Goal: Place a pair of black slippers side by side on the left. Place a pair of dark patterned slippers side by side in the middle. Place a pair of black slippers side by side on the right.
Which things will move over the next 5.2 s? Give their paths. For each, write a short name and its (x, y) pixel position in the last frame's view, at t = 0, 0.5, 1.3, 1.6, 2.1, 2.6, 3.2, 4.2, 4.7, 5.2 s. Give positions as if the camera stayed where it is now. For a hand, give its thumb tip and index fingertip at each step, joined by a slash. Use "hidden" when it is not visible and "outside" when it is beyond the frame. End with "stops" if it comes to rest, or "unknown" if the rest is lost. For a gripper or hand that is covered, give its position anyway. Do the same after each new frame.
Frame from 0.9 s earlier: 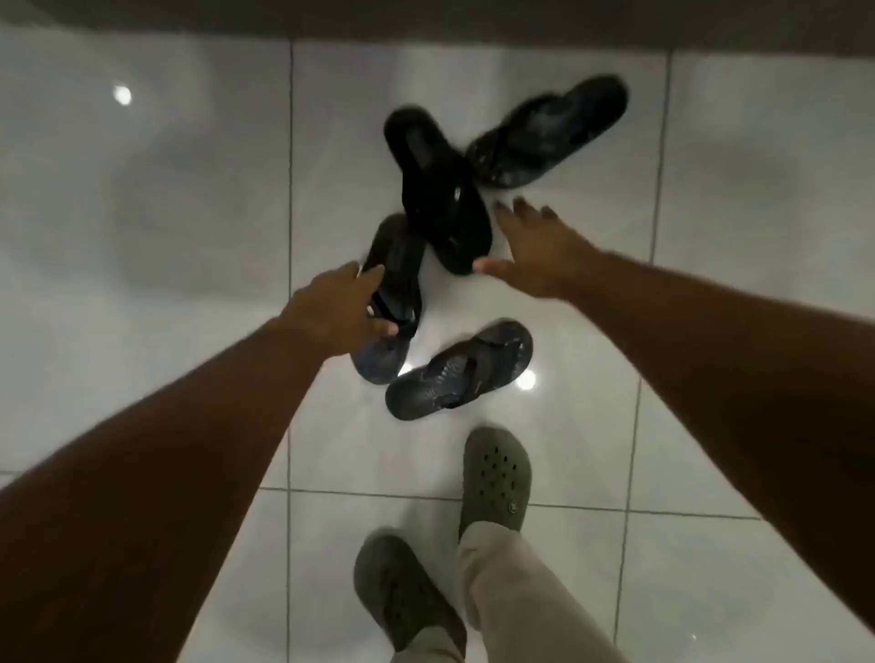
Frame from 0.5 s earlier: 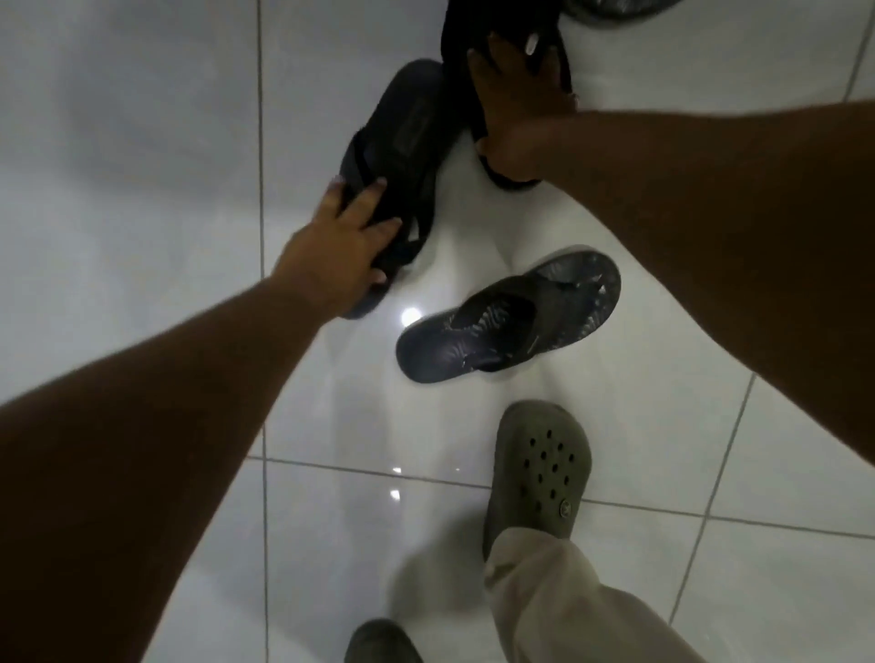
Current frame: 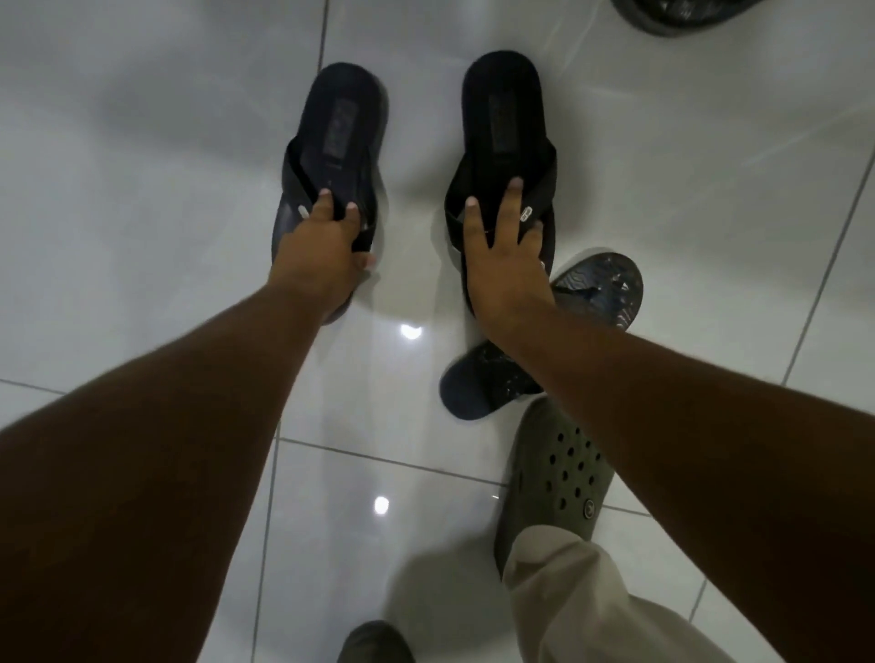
black slipper with silver badge: (330, 189) (366, 203) (372, 207) (372, 207) (372, 207) (372, 207) (372, 207) (363, 207) (142, 148) (117, 165)
black slipper with silver badge: (502, 186) (474, 205) (482, 165) (482, 165) (482, 165) (482, 165) (482, 165) (477, 182) (263, 167) (239, 195)
dark patterned slipper: (544, 335) (544, 335) (592, 310) (658, 270) (660, 271) (667, 272) (651, 213) (647, 228) stops
dark patterned slipper: (680, 14) (680, 14) outside (701, 5) (699, 21) (708, 42) (733, 208) (715, 234) stops
left hand: (367, 250)/(349, 197) (419, 268)/(398, 220) (654, 308)/(656, 264) (736, 276)/(730, 228) (709, 61)/outside (736, 305)/(652, 220) (668, 274)/(669, 165) (372, 271)/(365, 182) (162, 208)/(149, 124) (143, 233)/(106, 121)
right hand: (483, 282)/(476, 197) (445, 288)/(451, 200) (674, 41)/outside (725, 71)/outside (672, 296)/(675, 249) (741, 80)/outside (713, 251)/(740, 206) (454, 264)/(471, 178) (240, 238)/(255, 165) (228, 230)/(251, 132)

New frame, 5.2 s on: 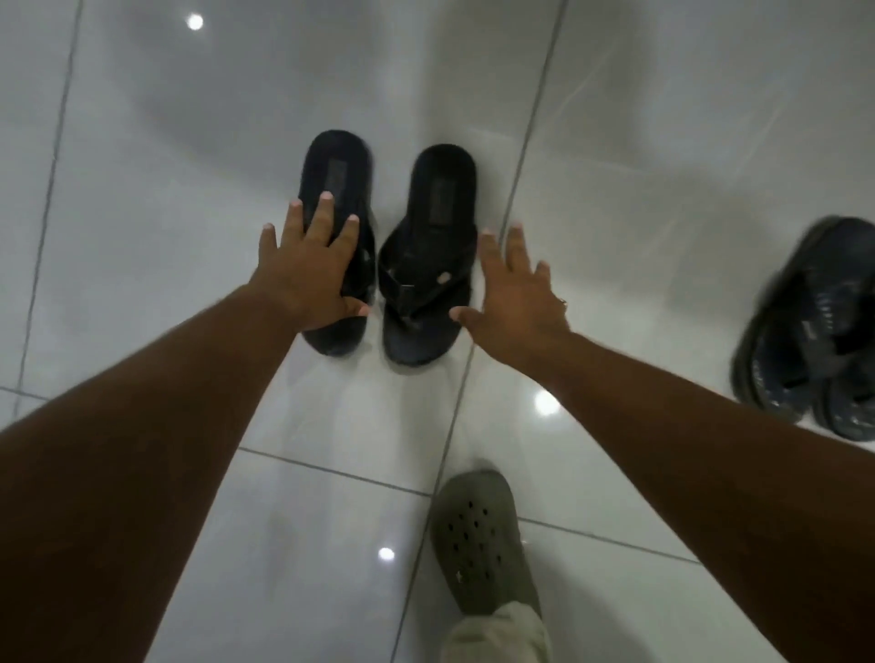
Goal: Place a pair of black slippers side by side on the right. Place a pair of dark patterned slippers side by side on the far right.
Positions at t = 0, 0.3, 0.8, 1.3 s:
dark patterned slipper: (798, 314) (798, 314) (824, 325) outside
dark patterned slipper: (853, 383) (853, 383) outside outside
left hand: (369, 307)/(352, 210) (629, 369)/(619, 264) (849, 371)/(846, 313) outside
right hand: (455, 310)/(488, 229) (799, 372)/(864, 302) outside outside

